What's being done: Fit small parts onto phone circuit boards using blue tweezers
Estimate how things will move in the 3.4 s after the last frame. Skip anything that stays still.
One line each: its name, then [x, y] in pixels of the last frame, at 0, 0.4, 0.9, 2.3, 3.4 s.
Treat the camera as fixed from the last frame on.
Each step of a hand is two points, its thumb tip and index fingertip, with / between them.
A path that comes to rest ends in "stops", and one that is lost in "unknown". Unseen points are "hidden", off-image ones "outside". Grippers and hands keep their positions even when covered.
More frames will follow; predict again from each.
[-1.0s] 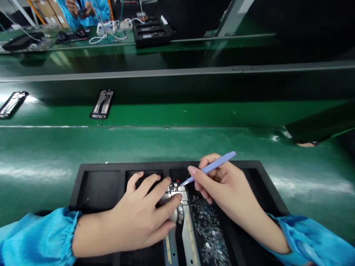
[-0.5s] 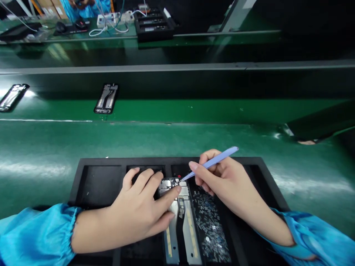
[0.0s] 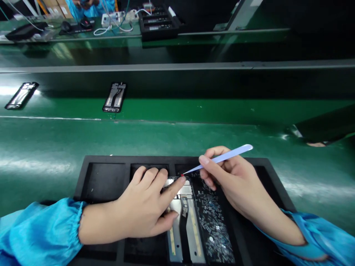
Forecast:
blue tweezers: [217, 160] [185, 151] [176, 163] [182, 152] [187, 154]
left hand: [177, 211]/[181, 180] [175, 263]/[201, 250] [175, 259]/[201, 253] [176, 253]/[182, 243] [166, 180]/[167, 183]
right hand: [202, 157]/[207, 162] [170, 155]/[168, 161] [162, 165]/[160, 167] [169, 156]/[171, 167] [176, 164]/[175, 169]

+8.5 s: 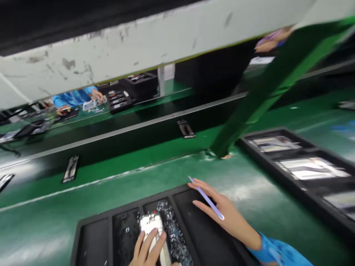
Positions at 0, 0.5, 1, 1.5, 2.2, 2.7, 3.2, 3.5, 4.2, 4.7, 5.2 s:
blue tweezers: [206, 198] [194, 184] [196, 206] [196, 217] [190, 200] [156, 206] [156, 213] [155, 210] [164, 191] [170, 197] [172, 194]
left hand: [167, 263]/[172, 248] outside/[198, 262] outside/[195, 263] outside/[196, 262] outside/[192, 260] outside/[191, 264] outside/[190, 264] outside/[192, 263] outside/[192, 263] [158, 229]/[159, 213] [170, 227]/[164, 216]
right hand: [196, 200]/[191, 184] [184, 190]/[183, 194] [183, 204]/[178, 204] [184, 213]/[177, 211] [181, 202]/[178, 205] [148, 215]/[153, 220] [146, 221]/[154, 226] [146, 220]/[154, 227] [155, 206]/[156, 204] [159, 202]/[165, 207] [163, 198]/[161, 182]

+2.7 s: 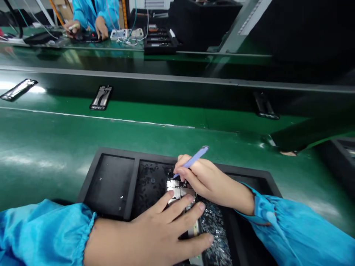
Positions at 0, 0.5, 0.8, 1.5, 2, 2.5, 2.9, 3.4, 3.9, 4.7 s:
blue tweezers: [191, 162] [184, 170] [186, 166] [218, 147] [209, 161] [210, 159] [230, 150] [219, 152] [189, 156] [185, 163]
left hand: [187, 259]/[209, 235] [187, 260]/[208, 235] [191, 247]/[209, 234] [192, 253]/[210, 234] [177, 187]/[182, 172] [191, 191]/[186, 177] [194, 177]/[186, 178] [189, 252]/[209, 238] [187, 247]/[196, 232] [191, 249]/[199, 232]
right hand: [176, 167]/[176, 175] [169, 173]/[173, 182] [171, 171]/[173, 183] [190, 161]/[190, 160] [190, 161]/[192, 170] [197, 158]/[197, 141] [214, 142]/[210, 142] [200, 149]/[193, 155] [174, 159]/[170, 159] [171, 164]/[166, 161]

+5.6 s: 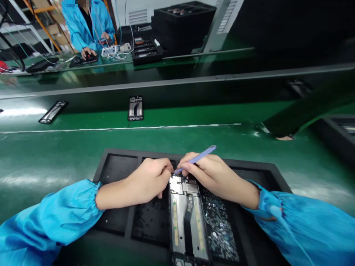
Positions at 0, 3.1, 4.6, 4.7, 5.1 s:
blue tweezers: [195, 159] [261, 137] [180, 103] [180, 105] [244, 133]
open phone with circuit board: [187, 220] [187, 220] [169, 182] [171, 185] [175, 206]
left hand: [167, 170]/[172, 176] [203, 171]/[196, 167] [177, 220]/[165, 188] [183, 216]/[164, 184] [179, 232]/[159, 186]
right hand: [183, 162]/[183, 173] [244, 122]/[234, 126] [153, 110]/[157, 104] [159, 115]/[163, 109] [214, 141]/[234, 134]

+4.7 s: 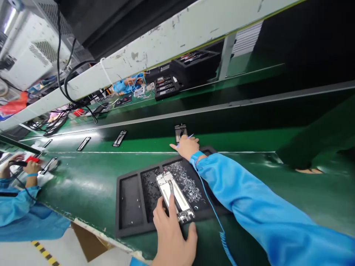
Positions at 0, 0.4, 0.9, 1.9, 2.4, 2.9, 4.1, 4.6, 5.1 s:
blue tweezers: [189, 137] [234, 165] [191, 132] [201, 194] [200, 206] [198, 205] [171, 181] [176, 166] [174, 177]
open phone with circuit board: [175, 198] [176, 217] [153, 132] [205, 122] stops
open phone with circuit board: [181, 133] [181, 133] [186, 131] [172, 210] [178, 214] [179, 219] stops
left hand: [183, 224]/[170, 197] [178, 233]/[165, 197] [159, 134]/[154, 128] [173, 243]/[190, 239] [176, 243]/[186, 235] [177, 248]/[190, 238] [172, 246]/[189, 243] [171, 244]/[187, 241] [167, 236]/[180, 232]
right hand: [171, 145]/[175, 140] [210, 169]/[227, 165] [182, 138]/[187, 132] [194, 185]/[190, 180] [197, 199]/[189, 194] [197, 198]/[188, 194] [156, 182]/[170, 190] [162, 172]/[166, 178] [163, 179]/[168, 182]

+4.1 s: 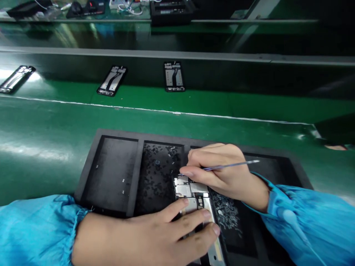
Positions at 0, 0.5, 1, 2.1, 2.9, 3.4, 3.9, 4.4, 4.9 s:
blue tweezers: [220, 168] [263, 131] [206, 155] [238, 174] [205, 153] [234, 158] [239, 160] [245, 161] [239, 160]
left hand: outside outside [188, 265]/[204, 244] [191, 265]/[208, 240] [186, 264]/[209, 240] [184, 197]/[188, 201] [179, 178]/[180, 177] [177, 176]/[181, 176] [181, 180]/[181, 175]
right hand: [178, 169]/[201, 181] [193, 146]/[194, 157] [178, 158]/[183, 161] [196, 179]/[203, 182] [181, 158]/[179, 160] [205, 150]/[206, 167] unknown

